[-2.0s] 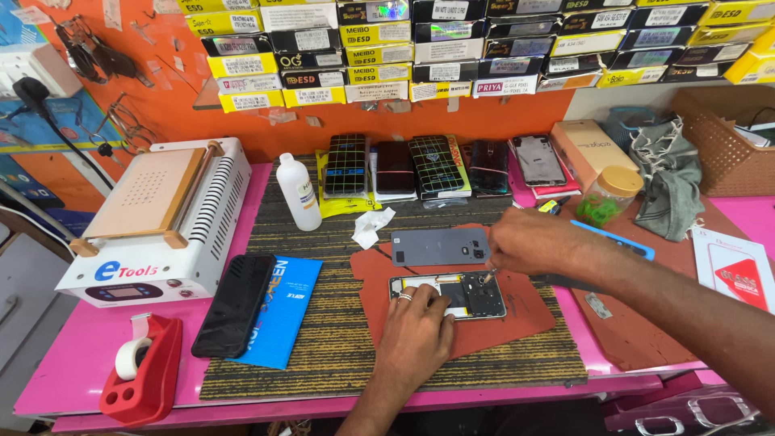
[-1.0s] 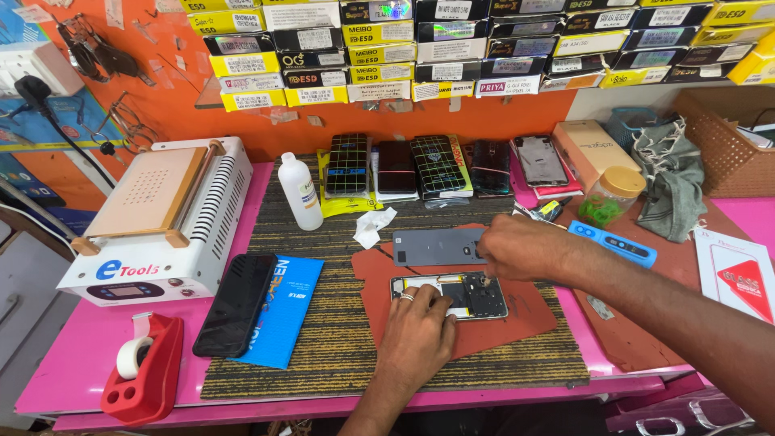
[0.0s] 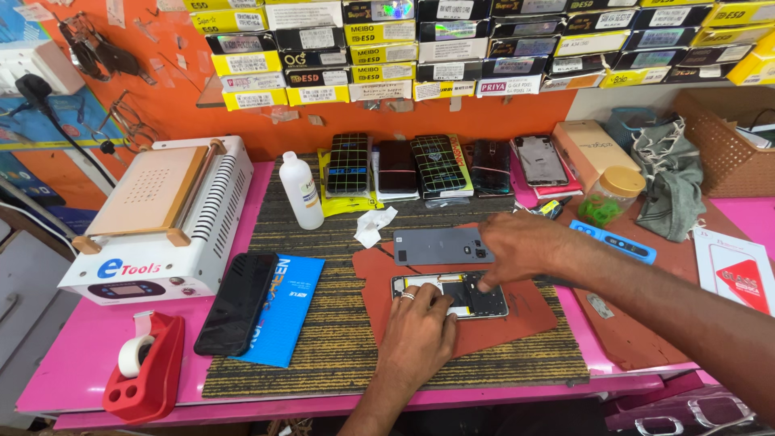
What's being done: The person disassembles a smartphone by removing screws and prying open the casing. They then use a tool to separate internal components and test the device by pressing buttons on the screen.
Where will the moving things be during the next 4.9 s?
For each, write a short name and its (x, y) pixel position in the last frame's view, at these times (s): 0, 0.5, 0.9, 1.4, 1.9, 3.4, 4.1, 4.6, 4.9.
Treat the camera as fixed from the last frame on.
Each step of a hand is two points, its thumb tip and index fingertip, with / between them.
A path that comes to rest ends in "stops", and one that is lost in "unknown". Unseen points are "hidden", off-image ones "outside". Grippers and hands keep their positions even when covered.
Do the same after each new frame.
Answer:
precision screwdriver: (486, 273) (485, 269) (482, 273) (506, 283) (503, 288) (485, 273) (490, 277) (489, 275) (482, 272)
left hand: (452, 317)/(447, 300) (456, 316)/(447, 290) (470, 289)/(468, 284) (432, 250)/(437, 240) (427, 245)/(436, 232) (476, 294)/(472, 279) (460, 286)/(461, 283) (461, 288)/(462, 281) (471, 285)/(471, 281)
right hand: (480, 289)/(495, 247) (487, 265)/(503, 259) (484, 270)/(499, 262) (509, 276)/(528, 272) (507, 283)/(522, 276) (495, 268)/(508, 262) (495, 271)/(507, 263) (494, 272)/(505, 262) (484, 271)/(499, 261)

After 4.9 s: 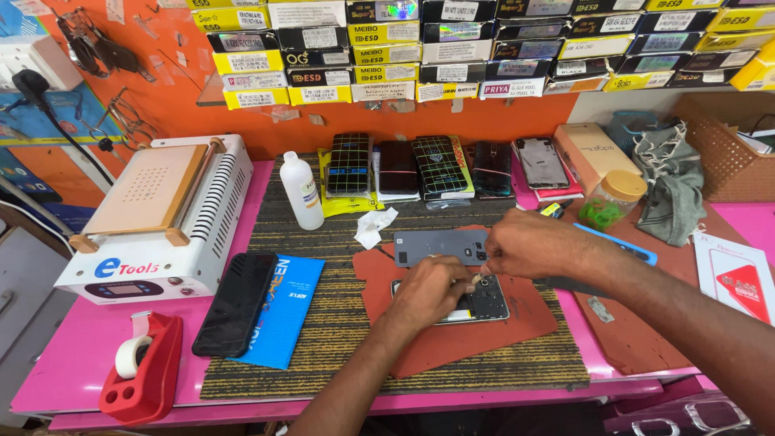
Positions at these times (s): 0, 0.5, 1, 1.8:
precision screwdriver: (483, 274) (503, 288) (503, 287) (495, 279)
left hand: (472, 287)/(472, 282) (419, 254)/(425, 247) (458, 275)/(462, 268) (455, 253)/(448, 253)
right hand: (486, 272)/(500, 263) (503, 286)/(523, 276) (504, 285)/(522, 275) (498, 276)/(512, 270)

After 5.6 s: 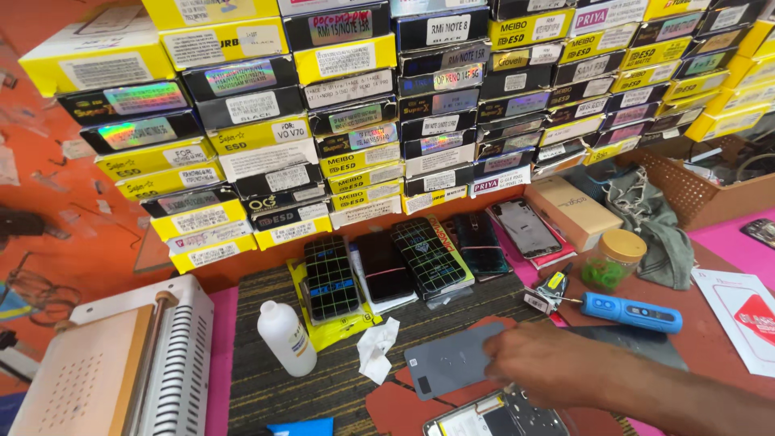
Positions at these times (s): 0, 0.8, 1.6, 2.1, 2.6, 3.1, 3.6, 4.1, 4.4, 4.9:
precision screwdriver: hidden hidden (511, 317) (518, 315) (518, 309) (520, 309) (543, 308) (553, 347) (554, 347) (546, 326)
left hand: (95, 296)/(73, 270) (461, 374)/(463, 356) (441, 313)/(449, 310) (461, 312)/(463, 308) (486, 326)/(488, 318) (494, 332)/(493, 321) (492, 323)/(495, 315) (491, 327)/(493, 316) (487, 310)/(475, 295) (451, 302)/(449, 293)
right hand: (528, 383)/(515, 380) (485, 345)/(476, 321) (519, 312)/(519, 307) (527, 307)/(528, 304) (516, 318)/(511, 294) (529, 315)/(512, 302) (538, 317)/(540, 303) (549, 349)/(553, 340) (555, 347)/(556, 317) (545, 327)/(557, 302)

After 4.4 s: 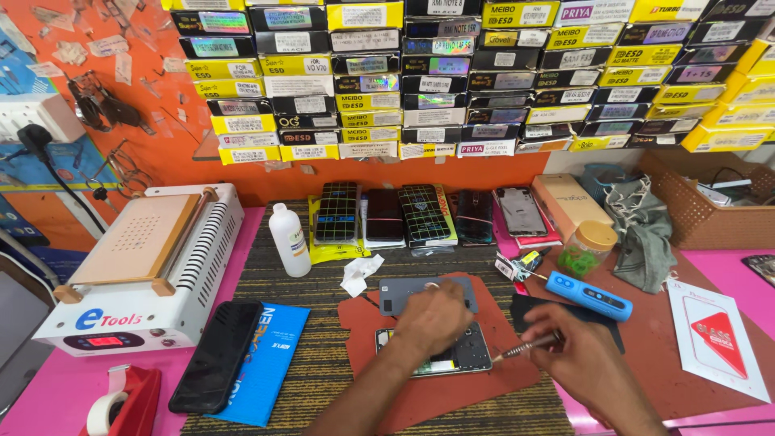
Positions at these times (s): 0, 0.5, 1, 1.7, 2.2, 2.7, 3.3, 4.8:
precision screwdriver: (527, 346) (519, 327) (507, 327) (503, 326) (500, 342) (491, 346) (498, 348) (498, 357)
left hand: (464, 313)/(452, 299) (428, 306)/(426, 298) (449, 378)/(418, 310) (449, 382)/(420, 313) (447, 382)/(420, 314) (449, 382)/(422, 314) (455, 384)/(436, 326) (445, 386)/(417, 309)
right hand: (528, 347)/(528, 317) (517, 328)/(528, 303) (510, 327)/(513, 301) (495, 327)/(501, 303) (505, 327)/(512, 323) (486, 340)/(500, 326) (495, 344)/(508, 325) (500, 355)/(514, 345)

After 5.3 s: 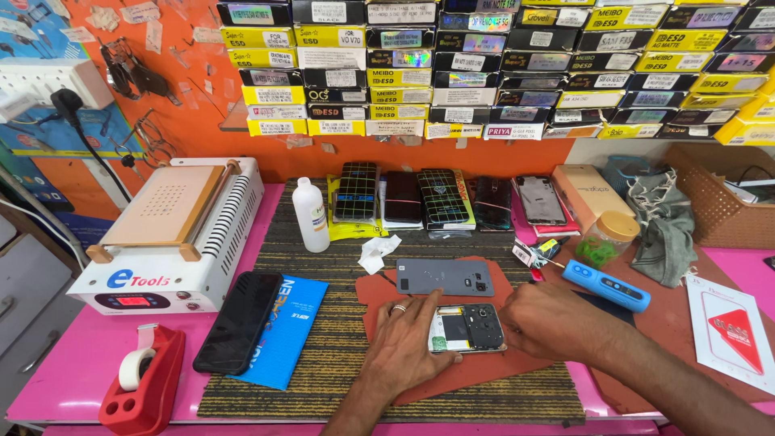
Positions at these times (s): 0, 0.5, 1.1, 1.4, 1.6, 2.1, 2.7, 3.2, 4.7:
precision screwdriver: (506, 343) (514, 334) (509, 337) (530, 281) (511, 335) (498, 329) hidden hidden (529, 289)
left hand: (458, 364)/(432, 291) (457, 364)/(434, 291) (457, 362)/(435, 294) (457, 362)/(435, 294) (456, 363)/(434, 294) (467, 365)/(457, 314) (465, 367)/(458, 319) (467, 369)/(457, 321) (434, 277)/(442, 276)
right hand: (509, 335)/(524, 332) (517, 338)/(512, 333) (503, 331)/(516, 314) (495, 342)/(517, 302) (503, 332)/(535, 323) (503, 330)/(516, 321) (490, 342)/(481, 328) (484, 341)/(494, 323) (534, 297)/(544, 280)

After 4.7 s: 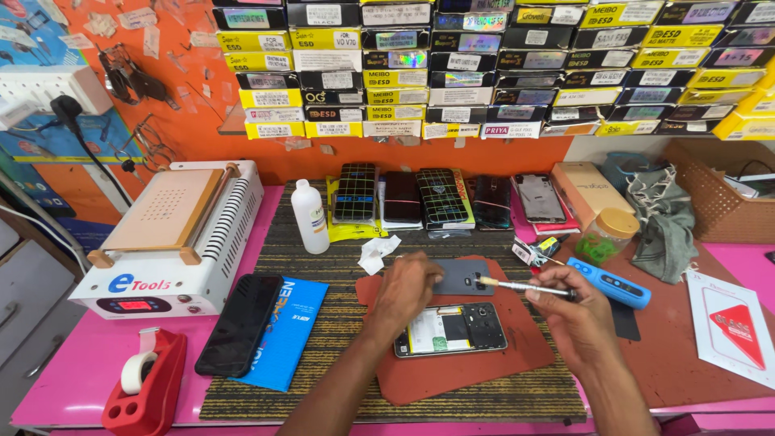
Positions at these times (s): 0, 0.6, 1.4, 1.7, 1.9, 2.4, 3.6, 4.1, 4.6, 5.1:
precision screwdriver: (528, 287) (494, 288) (481, 289) (481, 290) (483, 290) (485, 288) (502, 291) (531, 308) stops
left hand: (433, 277)/(441, 275) (475, 310)/(483, 305) (471, 314)/(472, 305) (453, 310)/(467, 296) (453, 310)/(466, 299) (458, 313)/(468, 305) (461, 318)/(472, 316) (471, 318)/(470, 315) (450, 294)/(456, 292) (451, 296)/(457, 285)
right hand: (533, 295)/(544, 278) (492, 290)/(513, 267) (471, 299)/(489, 263) (472, 297)/(491, 262) (470, 300)/(492, 264) (478, 298)/(501, 265) (501, 296)/(530, 268) (528, 313)/(554, 284) stops

